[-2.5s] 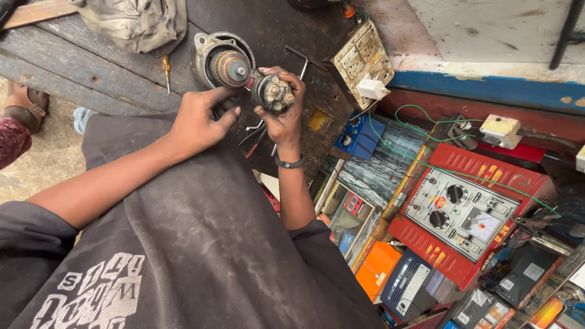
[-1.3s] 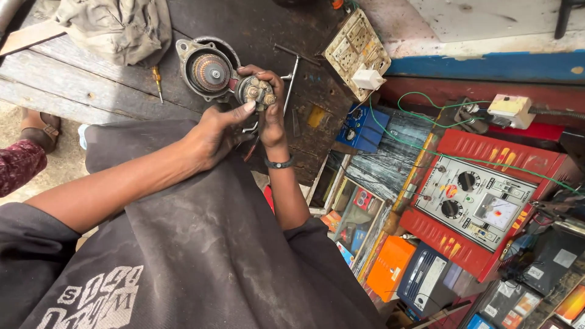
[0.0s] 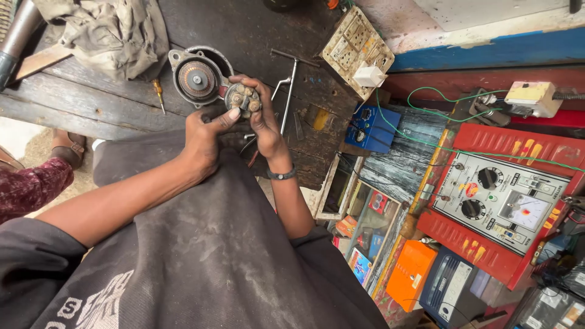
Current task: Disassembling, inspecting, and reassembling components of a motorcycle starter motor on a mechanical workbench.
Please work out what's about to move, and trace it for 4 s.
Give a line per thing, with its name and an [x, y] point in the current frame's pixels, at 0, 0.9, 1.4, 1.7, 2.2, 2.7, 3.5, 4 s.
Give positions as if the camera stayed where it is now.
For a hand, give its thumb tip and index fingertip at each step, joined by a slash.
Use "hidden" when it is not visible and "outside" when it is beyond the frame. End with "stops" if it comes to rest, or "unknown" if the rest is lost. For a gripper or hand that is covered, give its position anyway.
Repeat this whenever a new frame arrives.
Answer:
starter motor assembly with solenoid: [218, 85] [219, 89] [219, 88] [218, 89] [226, 91] [234, 93] [224, 72] [221, 75]
left hand: [235, 109]/[239, 106] [242, 118]/[244, 110] [188, 135]/[193, 130] unknown
right hand: [261, 114]/[244, 80] [256, 95]/[237, 89] [266, 87]/[246, 81] [270, 91]/[251, 83] [280, 93]/[261, 85] [284, 96]/[268, 88] [269, 75]/[255, 67] [268, 78]/[255, 70]

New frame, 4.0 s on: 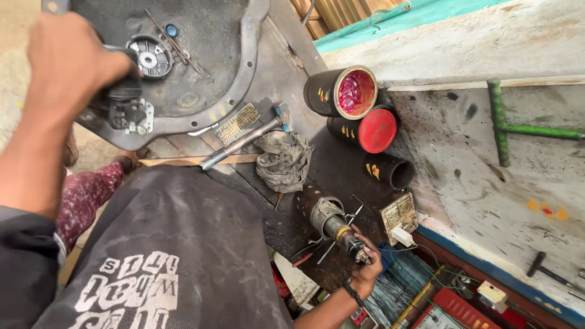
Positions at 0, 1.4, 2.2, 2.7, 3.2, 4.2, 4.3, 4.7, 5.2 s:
starter motor assembly with solenoid: [335, 226] [332, 226] [332, 225] [332, 220] [329, 216] [334, 206] [334, 209] [353, 225] [353, 225]
black cylindrical motor housing with brush plate: [121, 84] hidden [127, 41] [127, 41] [127, 41] hidden hidden hidden hidden
left hand: [132, 64]/[89, 51] [189, 46]/[166, 49] [177, 45]/[173, 26] [177, 38]/[164, 25] [189, 47]/[180, 28] unknown
right hand: [369, 252]/[357, 235] [366, 251]/[354, 235] [366, 249]/[354, 232] [367, 246]/[355, 228] [364, 244]/[352, 226] [373, 234]/[360, 217] [378, 233]/[361, 220] [387, 275]/[381, 261] [331, 270]/[331, 261]

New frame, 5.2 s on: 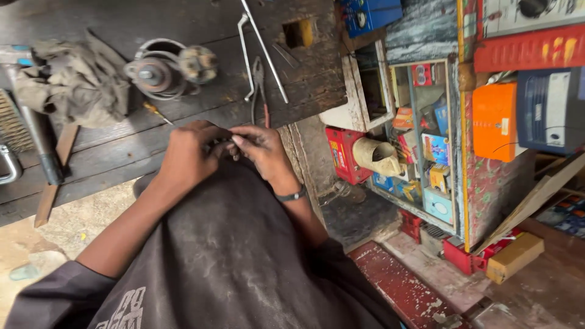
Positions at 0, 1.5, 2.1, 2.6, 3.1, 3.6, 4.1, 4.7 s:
starter motor assembly with solenoid: [169, 69] [169, 69] [169, 69] [161, 70] [160, 67] [153, 77] [143, 86] [143, 89]
small metal screws: [229, 140] [219, 115] [234, 87] [193, 80] [186, 74] hidden hidden hidden
left hand: [228, 148]/[228, 134] [221, 118]/[219, 108] [226, 70]/[196, 9] [195, 92]/[189, 77] [196, 87]/[194, 75] [193, 88]/[188, 67] [193, 98]/[189, 85] [188, 102]/[185, 94]
right hand: [237, 139]/[230, 130] [225, 115]/[220, 110] [234, 77]/[224, 76] [193, 70]/[186, 76] [188, 71]/[181, 74] [189, 64]/[188, 68] [193, 82]/[186, 74] [191, 77]/[180, 73]

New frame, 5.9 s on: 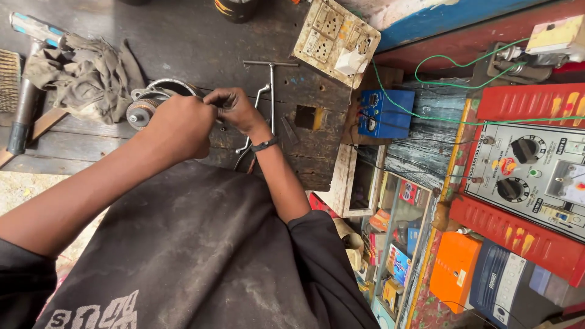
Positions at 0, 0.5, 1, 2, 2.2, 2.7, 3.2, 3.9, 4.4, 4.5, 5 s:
left hand: [195, 137]/[198, 127] [196, 138]/[197, 131] [195, 137]/[199, 128] [197, 139]/[221, 124] [195, 140]/[218, 125] [194, 139]/[219, 126] [193, 142]/[205, 131] [197, 141]/[204, 132] [196, 144]/[203, 133] [195, 145]/[209, 131] [195, 144]/[212, 127]

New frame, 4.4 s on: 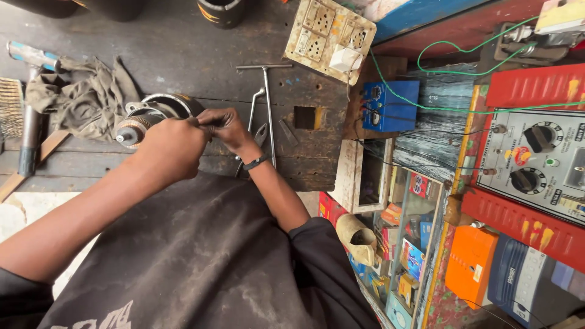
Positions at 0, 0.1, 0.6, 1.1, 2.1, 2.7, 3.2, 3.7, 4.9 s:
starter motor assembly with solenoid: [159, 121] [157, 122] [157, 122] [157, 122] [158, 121] [158, 123] [160, 120] [159, 121] [170, 111]
left hand: [186, 157]/[193, 145] [185, 158]/[198, 143] [185, 157]/[201, 139] [186, 154]/[194, 148] [184, 155]/[205, 138] [185, 155]/[198, 141] [187, 154]/[200, 140] [186, 155]/[195, 145] [197, 123]/[195, 101]

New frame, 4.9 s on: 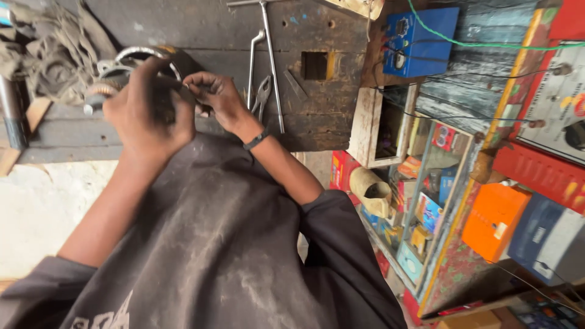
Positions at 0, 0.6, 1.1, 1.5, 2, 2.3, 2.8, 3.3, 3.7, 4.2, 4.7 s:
starter motor assembly with solenoid: [135, 80] [147, 83] [151, 79] [147, 81] [147, 84] [148, 85] [154, 84] [151, 84] [148, 82] [147, 87] [157, 93]
small metal screws: [186, 86] [169, 91] [172, 87] [174, 86] [173, 86] [172, 89] [172, 88] [173, 87] [178, 88] [175, 88] hidden
left hand: [173, 92]/[165, 65] [162, 93]/[163, 91] [162, 98]/[165, 85] [162, 100]/[164, 92] [165, 104]/[166, 97] [162, 103]/[165, 95] [167, 106]/[170, 95] [162, 103]/[168, 92] [172, 99]/[167, 94] [161, 100]/[157, 84] [197, 106]/[183, 84]
right hand: [191, 87]/[183, 86] [179, 93]/[172, 92] [183, 88]/[176, 88] [187, 84]/[181, 89] [188, 90]/[177, 89] [184, 87]/[175, 88] [178, 83]/[173, 90] [186, 85]/[176, 87] [191, 87]/[181, 88] [192, 95]/[176, 87] [226, 100]/[218, 83]

